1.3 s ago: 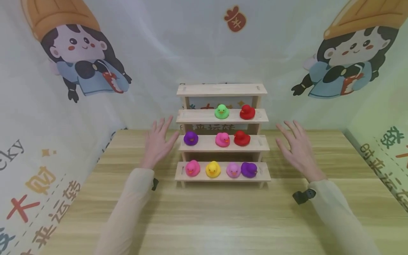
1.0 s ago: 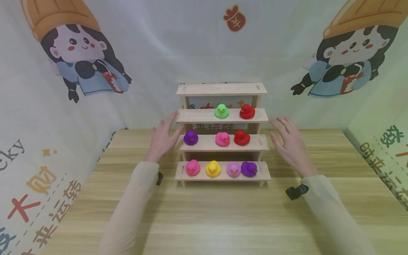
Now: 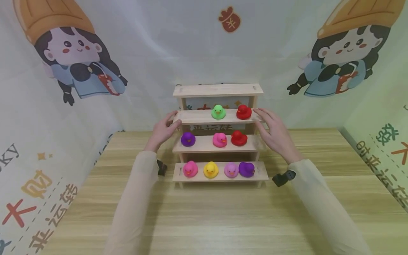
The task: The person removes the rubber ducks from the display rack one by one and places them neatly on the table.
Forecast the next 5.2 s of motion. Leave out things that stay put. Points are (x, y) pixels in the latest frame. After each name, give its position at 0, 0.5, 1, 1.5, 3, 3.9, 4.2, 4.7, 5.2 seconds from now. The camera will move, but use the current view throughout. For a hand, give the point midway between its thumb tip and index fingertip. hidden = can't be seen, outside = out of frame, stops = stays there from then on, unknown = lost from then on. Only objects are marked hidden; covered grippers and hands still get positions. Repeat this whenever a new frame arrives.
red rubber duck: (244, 113) (244, 113) (243, 112) (242, 113) (254, 115) (276, 115) (278, 121) (281, 134) (280, 145)
right hand: (246, 116) (240, 112) (236, 110) (235, 110) (248, 110) (270, 110) (272, 117) (273, 130) (272, 140)

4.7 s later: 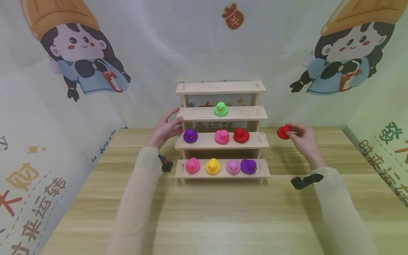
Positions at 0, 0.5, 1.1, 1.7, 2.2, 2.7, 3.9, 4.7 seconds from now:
red rubber duck: (284, 132) (283, 144) (279, 151) (278, 149) stops
right hand: (276, 128) (275, 139) (272, 146) (270, 144) (270, 138) (267, 129) (252, 115) (235, 114)

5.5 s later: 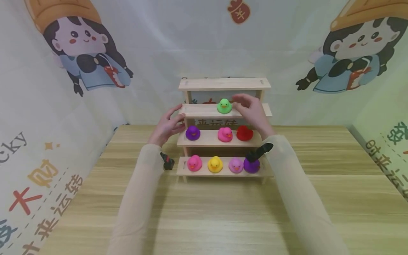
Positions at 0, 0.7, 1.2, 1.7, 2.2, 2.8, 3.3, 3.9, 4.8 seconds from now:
green rubber duck: (224, 106) (224, 107) (225, 109) (231, 109) (238, 109) (247, 109) (258, 108) (266, 110) (282, 112)
right hand: (226, 103) (217, 104) (218, 106) (224, 106) (230, 106) (240, 106) (249, 105) (258, 106) (273, 107)

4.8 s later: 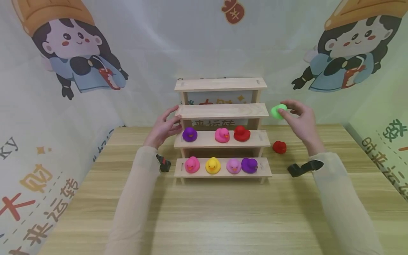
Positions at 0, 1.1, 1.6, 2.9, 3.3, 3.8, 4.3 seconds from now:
green rubber duck: (279, 112) (292, 126) (295, 135) (294, 147) stops
left hand: (176, 112) (176, 112) (177, 112) (176, 113) (173, 113) (168, 118) (170, 126)
right hand: (270, 107) (282, 121) (284, 129) (284, 142) (286, 139) (285, 131) (279, 124)

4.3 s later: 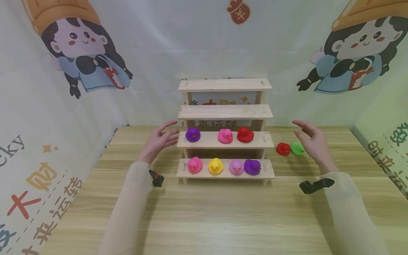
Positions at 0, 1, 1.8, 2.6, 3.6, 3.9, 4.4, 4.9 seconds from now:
red rubber duck: (245, 135) (245, 135) (245, 135) (245, 136) (249, 137) (255, 135) (266, 132) (280, 133)
left hand: (174, 126) (181, 135) stops
right hand: (283, 125) (261, 124) (243, 127) (235, 131) (240, 132) (247, 131) (259, 129) (271, 130)

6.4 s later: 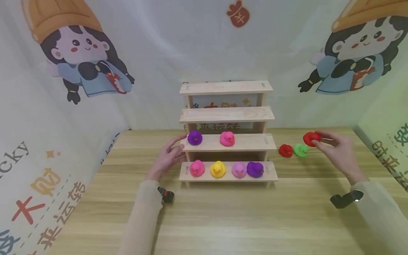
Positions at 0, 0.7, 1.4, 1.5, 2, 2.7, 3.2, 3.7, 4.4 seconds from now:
red rubber duck: (311, 139) (316, 143) (318, 150) (318, 150) (315, 150) stops
right hand: (301, 137) (305, 140) (307, 146) (307, 146) (305, 147) (304, 142) (296, 141) (287, 140) (266, 138)

